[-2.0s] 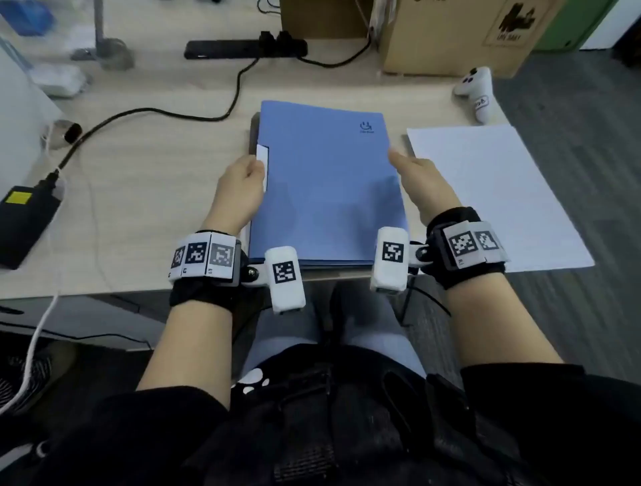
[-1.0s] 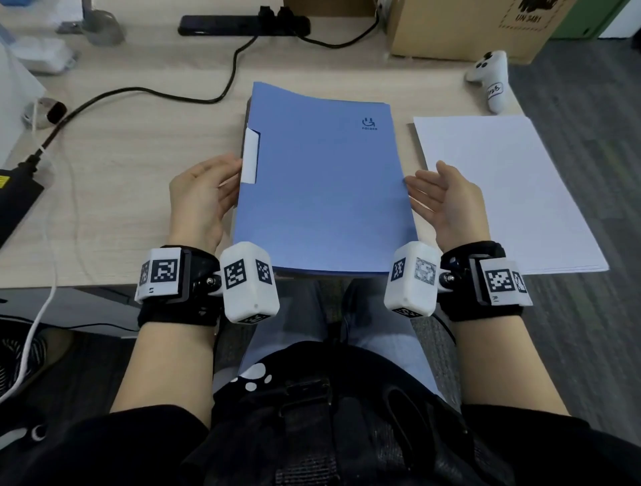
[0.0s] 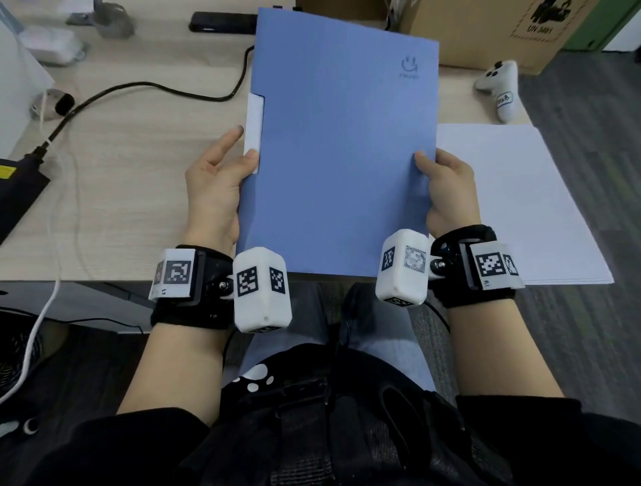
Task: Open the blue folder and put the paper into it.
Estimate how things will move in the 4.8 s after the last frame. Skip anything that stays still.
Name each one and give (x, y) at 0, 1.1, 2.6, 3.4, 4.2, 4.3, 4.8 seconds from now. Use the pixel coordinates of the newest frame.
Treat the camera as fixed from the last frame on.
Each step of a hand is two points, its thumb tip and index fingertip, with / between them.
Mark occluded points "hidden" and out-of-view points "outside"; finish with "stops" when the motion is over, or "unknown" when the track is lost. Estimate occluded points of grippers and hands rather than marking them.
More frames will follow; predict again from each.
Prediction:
blue folder: (340, 148) (358, 161) (371, 161) (275, 163) (262, 171) (262, 170) (279, 170)
left hand: (256, 151)/(244, 129) (207, 131)/(195, 111) (292, 167)/(287, 152) (236, 144)/(268, 154) (59, 169)/(57, 146) (120, 170)/(120, 141) (283, 221)/(262, 166)
right hand: (412, 157)/(404, 151) (433, 160)/(426, 149) (455, 155)/(437, 148) (253, 116)/(244, 81) (210, 188)/(214, 179) (217, 183)/(221, 181) (292, 163)/(284, 148)

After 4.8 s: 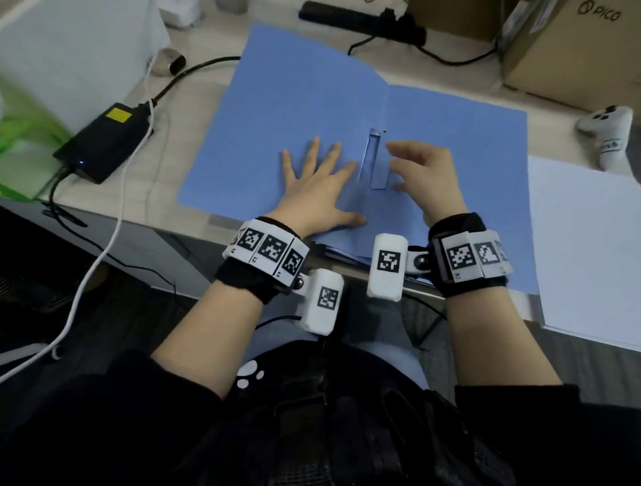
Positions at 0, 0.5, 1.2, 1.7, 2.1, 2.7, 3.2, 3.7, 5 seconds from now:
white paper sheets: (593, 246) (593, 246) (593, 246) (593, 246) (593, 246) (573, 245) (568, 240) (585, 235) (588, 236)
left hand: (365, 219)/(354, 160) (366, 223)/(353, 159) (372, 215)/(369, 148) (495, 219)/(501, 188) (572, 261)/(586, 250) (571, 256)/(588, 257) (574, 260)/(589, 259) (629, 251)/(626, 259) (593, 251)/(601, 262)
right hand: (390, 164)/(383, 147) (372, 181)/(377, 153) (380, 178)/(383, 151) (562, 212)/(538, 207) (627, 272)/outside (620, 281)/outside (632, 282)/outside outside outside

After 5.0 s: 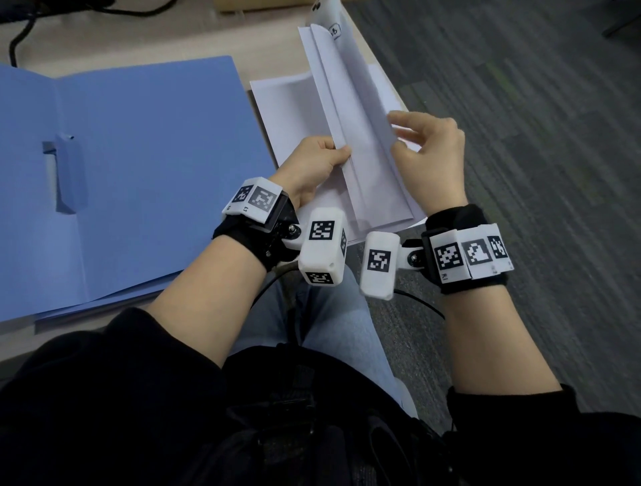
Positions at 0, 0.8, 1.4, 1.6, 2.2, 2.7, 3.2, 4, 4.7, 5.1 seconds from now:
white paper sheets: (351, 135) (344, 132) (346, 132) (346, 133) (347, 133) (349, 132) (357, 133) (349, 83) (165, 67) (108, 76)
left hand: (347, 152)/(352, 161) (352, 147)/(334, 130) (361, 141)/(361, 141) (358, 143)/(359, 141) (360, 146)/(361, 142) (368, 140)/(365, 149) (356, 156)/(355, 164) (301, 104)/(266, 57) (65, 106)/(79, 88) (5, 128)/(8, 127)
right hand: (402, 143)/(391, 116) (346, 165)/(371, 132) (346, 156)/(368, 132) (349, 153)/(368, 131) (353, 153)/(367, 131) (380, 139)/(393, 170) (410, 141)/(410, 114) (402, 124)/(415, 85) (231, 111)/(235, 99) (191, 128)/(200, 118)

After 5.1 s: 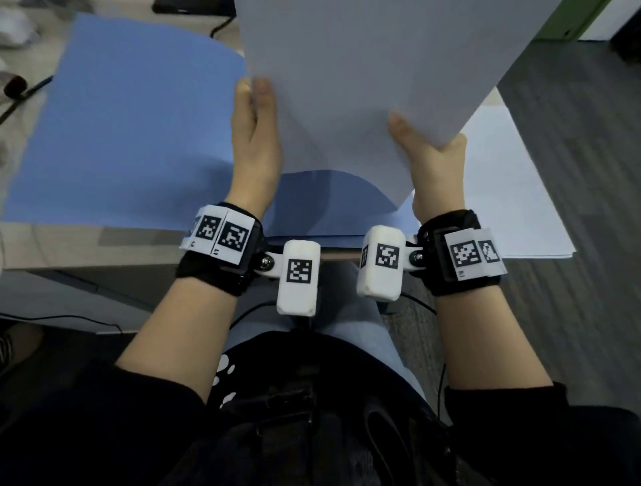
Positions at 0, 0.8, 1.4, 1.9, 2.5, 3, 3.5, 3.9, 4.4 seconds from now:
blue folder: (230, 145) (230, 145) (230, 145) (230, 145) (247, 148) (246, 150) (233, 151) (231, 153) (294, 125)
white paper sheets: (361, 65) (316, 73) (319, 134) (314, 136) (312, 147) (289, 166) stops
left hand: (266, 86)/(279, 84) (246, 100)/(257, 114) (232, 156)/(247, 139) (235, 172)/(254, 151) (237, 172)/(260, 161) (238, 187)/(263, 176) (27, 169)/outside (26, 131)/outside (266, 146)/(273, 131)
right hand: (387, 118)/(397, 113) (381, 123)/(379, 125) (373, 166)/(375, 175) (365, 168)/(377, 174) (359, 173)/(393, 135) (259, 183)/(246, 172) (226, 193)/(249, 186) (207, 188)/(242, 178) (309, 115)/(277, 132)

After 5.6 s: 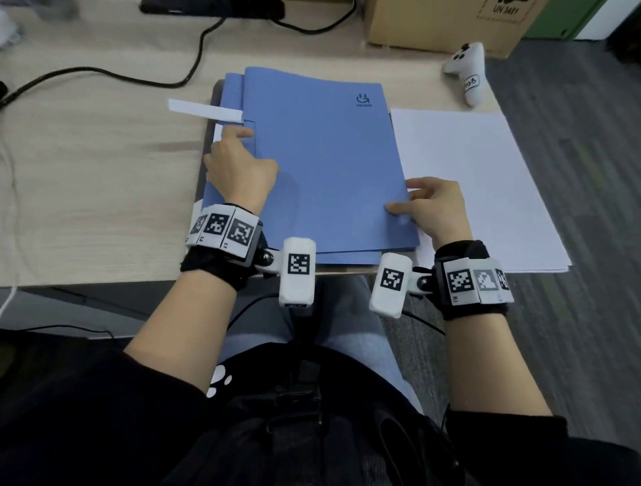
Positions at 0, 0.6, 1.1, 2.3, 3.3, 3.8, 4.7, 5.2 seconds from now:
blue folder: (325, 162) (320, 147) (314, 137) (315, 122) (320, 117) (316, 116) (203, 140) (103, 103)
left hand: (269, 165)/(250, 135) (252, 150)/(248, 102) (246, 149)/(225, 99) (145, 78)/(162, 80) (200, 83)/(200, 113) (195, 93)/(208, 118) (114, 180)/(121, 154) (23, 140)/(33, 124)
right hand: (384, 206)/(398, 186) (373, 166)/(394, 154) (367, 143)/(374, 140) (368, 145)/(367, 133) (373, 146)/(373, 134) (371, 147)/(372, 136) (249, 131)/(262, 118) (162, 94)/(159, 83)

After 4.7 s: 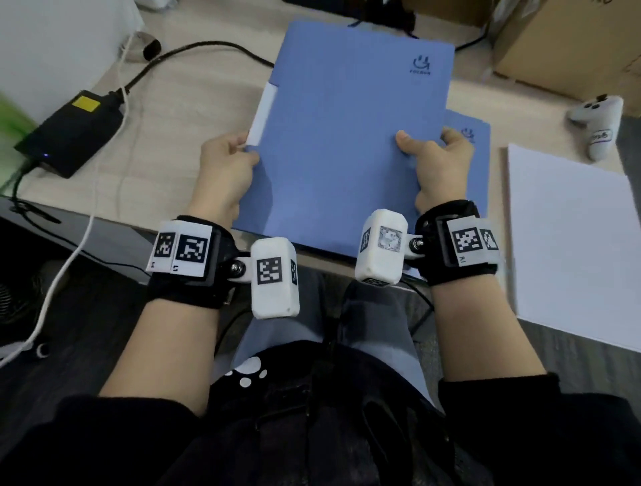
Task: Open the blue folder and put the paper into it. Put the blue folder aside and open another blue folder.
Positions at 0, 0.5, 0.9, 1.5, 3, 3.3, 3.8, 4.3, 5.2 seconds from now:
blue folder: (346, 138) (256, 82) (245, 69) (245, 72) (259, 76) stops
blue folder: (421, 195) (421, 195) (421, 195) (421, 195) (421, 195) (412, 179) (451, 139) (462, 128) (454, 140)
left hand: (254, 155)/(267, 133) (179, 99)/(189, 86) (174, 76)/(185, 69) (171, 75)/(172, 66) (350, 160)/(333, 157) (354, 156)/(358, 159) (361, 132)/(367, 113) (375, 130)/(379, 86) (290, 89)/(306, 100)
right hand: (391, 140)/(405, 130) (311, 85)/(312, 74) (290, 76)/(302, 72) (279, 72)/(303, 82) (428, 193)/(460, 171) (442, 207)/(465, 194) (542, 178)/(567, 164) (559, 174)/(556, 153) (561, 171)/(555, 153)

